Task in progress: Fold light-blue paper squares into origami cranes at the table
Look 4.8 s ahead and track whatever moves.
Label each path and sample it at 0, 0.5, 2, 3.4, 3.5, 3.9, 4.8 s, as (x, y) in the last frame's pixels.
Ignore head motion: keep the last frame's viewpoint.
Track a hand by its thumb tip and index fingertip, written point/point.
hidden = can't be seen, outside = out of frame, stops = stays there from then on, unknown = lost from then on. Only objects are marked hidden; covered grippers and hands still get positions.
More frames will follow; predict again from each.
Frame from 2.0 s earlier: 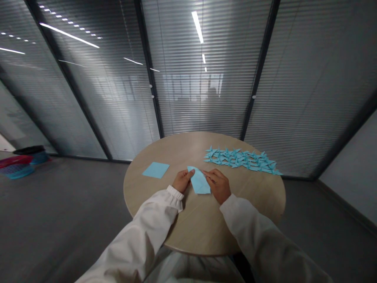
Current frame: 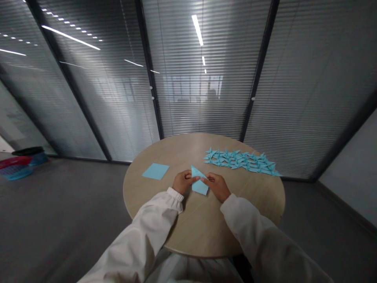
partly folded light-blue origami paper: (199, 182) (199, 182) (201, 185) (202, 189) stops
left hand: (201, 179)/(197, 179) (201, 179)/(197, 175) (202, 183)/(201, 170) (203, 187)/(204, 171) stops
right hand: (202, 179)/(204, 183) (201, 181)/(203, 184) (206, 175)/(203, 178) stops

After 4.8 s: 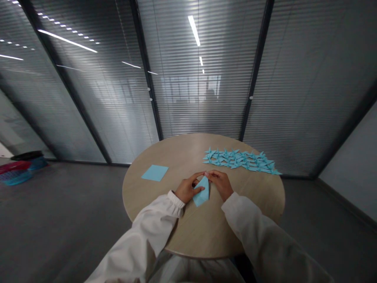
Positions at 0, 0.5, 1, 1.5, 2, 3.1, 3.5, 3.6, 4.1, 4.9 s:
partly folded light-blue origami paper: (202, 191) (202, 193) (201, 191) (201, 189) (201, 187) (198, 184) stops
left hand: (204, 189)/(204, 174) (204, 190)/(205, 174) (204, 189)/(202, 172) (203, 186)/(201, 171) (202, 184)/(199, 171) (200, 180)/(197, 171) (199, 178)/(195, 171) (198, 178)/(195, 171) (197, 177)/(194, 170) (199, 178)/(196, 173)
right hand: (206, 174)/(206, 178) (206, 174)/(207, 179) (205, 177)/(206, 180) (204, 177)/(205, 181) (203, 179)/(204, 181) stops

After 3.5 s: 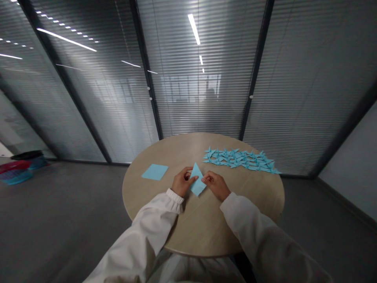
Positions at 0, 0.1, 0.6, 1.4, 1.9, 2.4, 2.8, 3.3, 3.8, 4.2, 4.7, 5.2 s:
partly folded light-blue origami paper: (197, 181) (197, 180) (197, 180) (197, 181) (196, 187) (195, 189) (193, 183) (197, 184) (205, 182) (202, 188) (197, 176) (197, 175)
left hand: (198, 177)/(195, 170) (198, 177)/(194, 170) (197, 176)/(193, 170) (199, 177)/(196, 172) (197, 174)/(195, 176) (189, 169)/(194, 174) (182, 166)/(187, 170) (189, 168)/(190, 170) (199, 179)/(196, 175) (204, 186)/(200, 186) (197, 179)/(195, 181) (198, 178)/(195, 179)
right hand: (203, 180)/(204, 182) (203, 180)/(203, 181) (203, 180)/(205, 181) (202, 180)/(202, 183) (200, 184)/(201, 187) (200, 184)/(202, 188) (203, 185)/(198, 176) (204, 178)/(201, 176) (208, 173)/(208, 173) (203, 179)/(202, 172) (201, 188)/(193, 184) (201, 188)/(200, 186)

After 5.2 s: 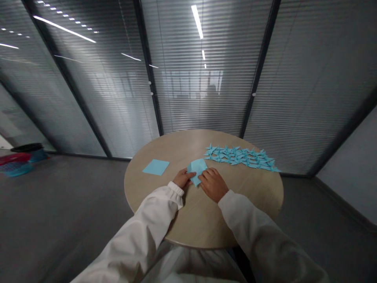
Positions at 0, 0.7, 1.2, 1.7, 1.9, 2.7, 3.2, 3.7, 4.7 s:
left hand: (198, 173)/(195, 174) (198, 171)/(195, 171) (196, 167)/(195, 171) (199, 169)/(199, 172) (203, 175)/(199, 176) (202, 174)/(200, 176) (199, 172)/(199, 168) (197, 170)/(197, 168) (191, 166)/(191, 166)
right hand: (200, 182)/(200, 181) (197, 185)/(196, 185) (196, 182)/(199, 184) (200, 175)/(205, 181) (201, 175)/(206, 182) (201, 174)/(211, 164) (201, 178)/(205, 168) (202, 177)/(203, 174) (203, 178)/(204, 175)

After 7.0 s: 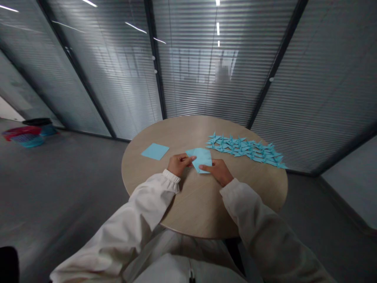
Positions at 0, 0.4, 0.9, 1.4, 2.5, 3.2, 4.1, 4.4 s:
partly folded light-blue origami paper: (201, 160) (201, 160) (201, 160) (201, 159) (204, 154) (198, 162) (193, 166) (193, 166)
left hand: (197, 159)/(193, 164) (199, 161)/(193, 167) (200, 162)/(194, 169) (201, 163)/(195, 171) (198, 161)/(193, 171) (195, 157)/(195, 163) (192, 153)/(196, 157) (189, 150)/(196, 154)
right hand: (200, 167)/(200, 167) (200, 167)/(200, 167) (200, 167)/(200, 166) (202, 164)/(201, 166) (210, 155)/(207, 158) (208, 158)/(206, 153) (202, 166)/(195, 162) (201, 168)/(193, 165)

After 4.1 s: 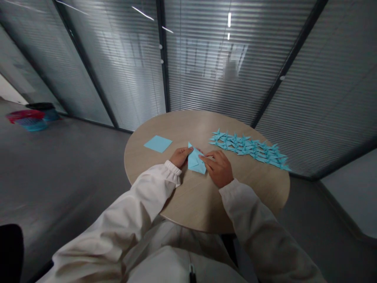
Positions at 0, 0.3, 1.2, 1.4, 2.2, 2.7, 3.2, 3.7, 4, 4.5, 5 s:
partly folded light-blue origami paper: (196, 160) (196, 160) (199, 175) (199, 176) (199, 176) (199, 176) (199, 177) (199, 177) (200, 177) (200, 177) (203, 170)
left hand: (196, 148)/(200, 152) (193, 144)/(199, 149) (207, 168)/(209, 168) (208, 170)/(209, 169) (208, 172)/(210, 170) (208, 172)/(211, 170) (208, 173)/(211, 170) (209, 173)/(211, 169) (209, 174)/(211, 169) (208, 173)/(210, 169) (208, 169)/(204, 172)
right hand: (206, 161)/(199, 157) (204, 163)/(196, 159) (204, 160)/(203, 160) (204, 161)/(203, 159) (206, 159)/(205, 162) (206, 159)/(205, 162) (207, 158)/(205, 161) (208, 157)/(205, 160) (208, 157)/(207, 160) (207, 157)/(207, 161) (212, 154)/(211, 157)

